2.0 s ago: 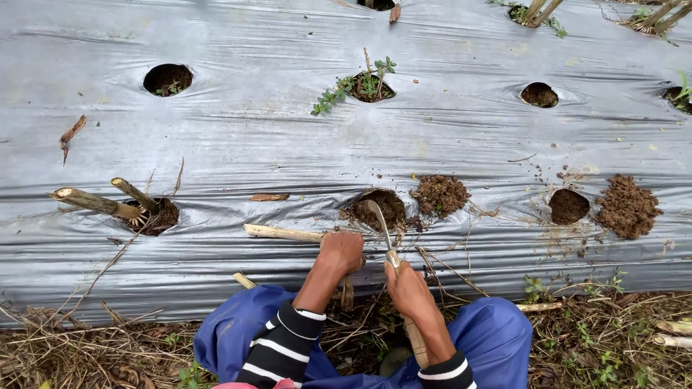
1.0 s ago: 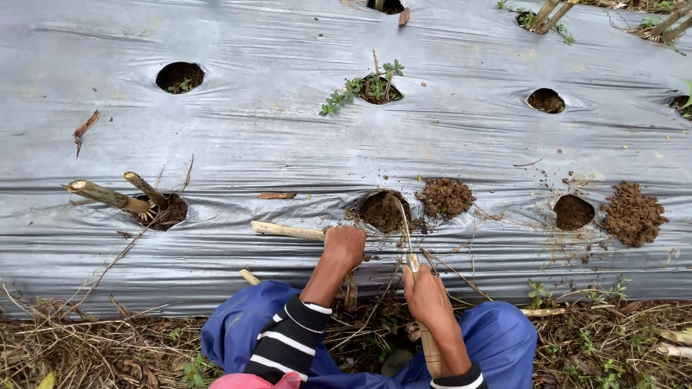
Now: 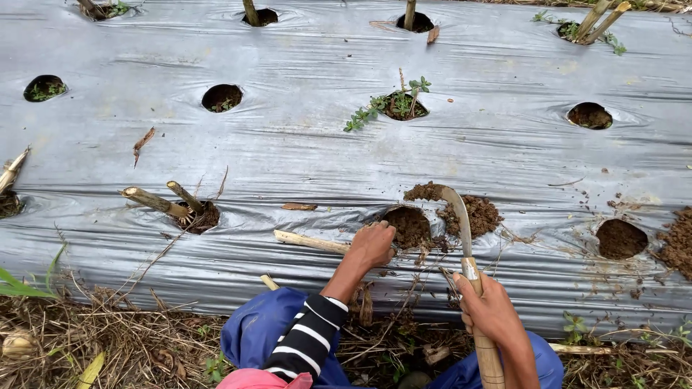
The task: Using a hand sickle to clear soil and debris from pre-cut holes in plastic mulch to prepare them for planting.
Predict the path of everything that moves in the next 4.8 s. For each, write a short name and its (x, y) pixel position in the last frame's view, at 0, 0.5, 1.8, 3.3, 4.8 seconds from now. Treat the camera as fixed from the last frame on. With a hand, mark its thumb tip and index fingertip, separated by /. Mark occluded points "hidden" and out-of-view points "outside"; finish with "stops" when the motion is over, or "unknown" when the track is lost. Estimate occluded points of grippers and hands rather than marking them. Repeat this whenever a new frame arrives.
hand sickle with wooden handle: (470, 270) (476, 241) (476, 236) (528, 234) (446, 282)
left hand: (392, 251)/(389, 239) (414, 242)/(408, 222) (413, 243)/(409, 228) (480, 228)/(489, 204) (395, 214)/(406, 207)
right hand: (454, 277)/(468, 295) (463, 252)/(472, 268) (464, 249)/(471, 263) (508, 244)/(514, 263) (437, 303)/(447, 312)

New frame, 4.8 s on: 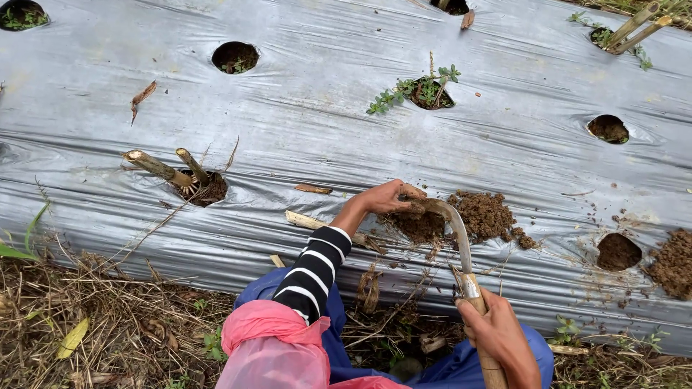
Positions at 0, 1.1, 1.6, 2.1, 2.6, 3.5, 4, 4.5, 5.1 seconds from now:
hand sickle with wooden handle: (469, 283) (523, 300) (480, 288) (456, 286) (436, 297) (429, 288) (437, 285) (446, 295) (438, 287)
left hand: (415, 205)/(426, 199) (397, 211)/(414, 215) (396, 232)/(387, 241) (388, 260)/(403, 243) (390, 262)/(403, 248) (391, 260)/(402, 246) stops
right hand: (458, 303)/(467, 313) (503, 312)/(505, 329) (462, 293)/(471, 315) (444, 292)/(450, 306) (428, 305)/(439, 312) (421, 295)/(429, 308) (427, 291)/(432, 302) (444, 305)/(446, 309) (433, 296)/(439, 310)

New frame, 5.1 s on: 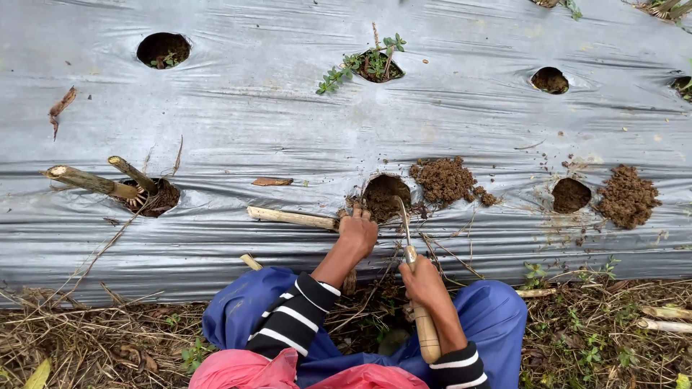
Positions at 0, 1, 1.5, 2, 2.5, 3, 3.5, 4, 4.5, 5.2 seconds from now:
hand sickle with wooden handle: (411, 257) (422, 261) (418, 269) (392, 248) (403, 251) (412, 247) (391, 240) (412, 251) (398, 236) (396, 243)
left hand: (361, 235)/(371, 226) (355, 239)/(372, 222) (353, 236)/(369, 220) (351, 241)/(358, 228) (343, 241)/(344, 238) (347, 234)/(347, 241) (347, 233)/(345, 239) (350, 230)/(349, 240) (366, 235)/(362, 238) (359, 217)/(363, 213)
right hand: (407, 267)/(414, 279) (417, 272)/(425, 281) (412, 282)/(421, 290) (388, 255)/(398, 252) (399, 261)/(410, 256) (409, 245)/(411, 264) (385, 232)/(387, 254) (405, 248)/(410, 268) (393, 231)/(395, 254) (388, 235)/(394, 251)

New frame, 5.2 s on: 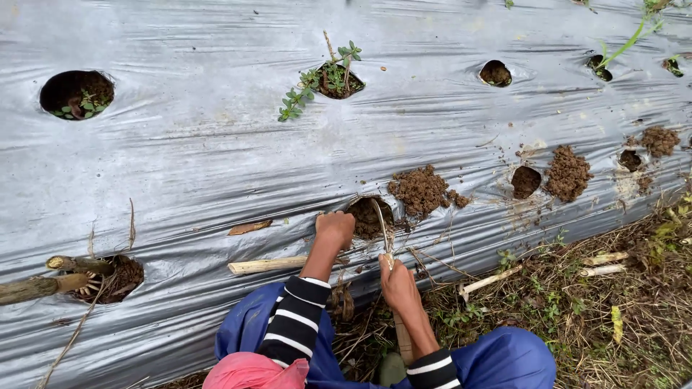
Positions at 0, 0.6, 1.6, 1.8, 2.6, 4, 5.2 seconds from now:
hand sickle with wooden handle: (389, 263) (412, 261) (404, 266) (409, 277) (417, 277) (415, 295) (411, 271)
left hand: (344, 238)/(346, 232) (338, 270)/(340, 244) (349, 270)/(349, 241) (355, 270)/(348, 244) (347, 268)/(349, 240) (339, 271)/(342, 267) (338, 268)/(341, 263)
right hand: (382, 258)/(387, 269) (415, 267)/(413, 280) (403, 268)/(408, 293) (406, 275)/(414, 303) (415, 279)/(417, 296) (412, 301)/(412, 313) (409, 276)/(410, 288)

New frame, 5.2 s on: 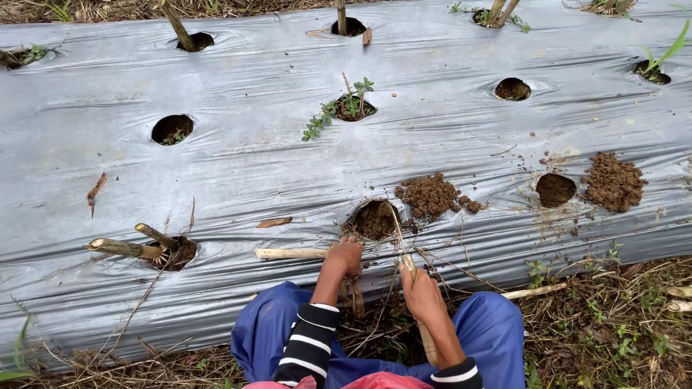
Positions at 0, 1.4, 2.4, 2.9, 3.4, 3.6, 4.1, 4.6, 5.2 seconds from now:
hand sickle with wooden handle: (408, 265) (411, 265) (413, 272) (417, 270) (444, 251) (446, 248) (450, 248) (441, 249) (438, 248)
left hand: (351, 267)/(354, 264) (358, 260)/(354, 250) (357, 260)/(358, 253) (355, 254)/(356, 257) (384, 229)/(376, 214) (385, 230)/(376, 213) (377, 234)/(375, 221) (386, 233)/(380, 220) (387, 237)/(379, 226)
right hand: (403, 267)/(410, 283) (405, 271)/(410, 287) (406, 278)/(412, 296) (409, 276)/(416, 294) (434, 262)/(444, 273) (436, 262)/(450, 272) (439, 262)/(448, 271) (431, 265)/(446, 273) (432, 264)/(440, 273)

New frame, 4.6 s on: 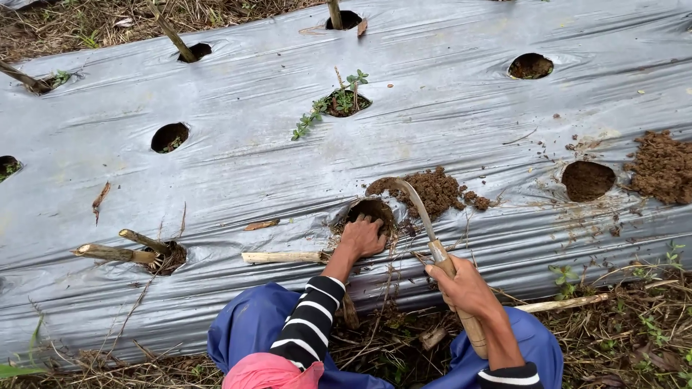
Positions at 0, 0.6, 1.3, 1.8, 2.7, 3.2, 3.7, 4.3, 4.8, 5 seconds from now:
hand sickle with wooden handle: (438, 252) (437, 250) (432, 244) (437, 239) (476, 226) (472, 224) (436, 227) (406, 236) (415, 233) (415, 232)
left hand: (385, 234)/(381, 220) (387, 239)/(381, 227) (384, 241)/(385, 224) (379, 219)/(381, 204) (444, 217)/(457, 201) (445, 222)/(458, 196) (371, 242)/(372, 220) (381, 241)/(379, 231) (382, 244)/(381, 232) (381, 241)/(381, 223)
right hand: (427, 270)/(444, 279) (430, 268)/(439, 279) (422, 259)/(432, 271) (427, 256)/(437, 265) (459, 240)/(464, 251) (453, 237)/(459, 250) (419, 241)/(428, 254) (398, 248)/(409, 259) stops

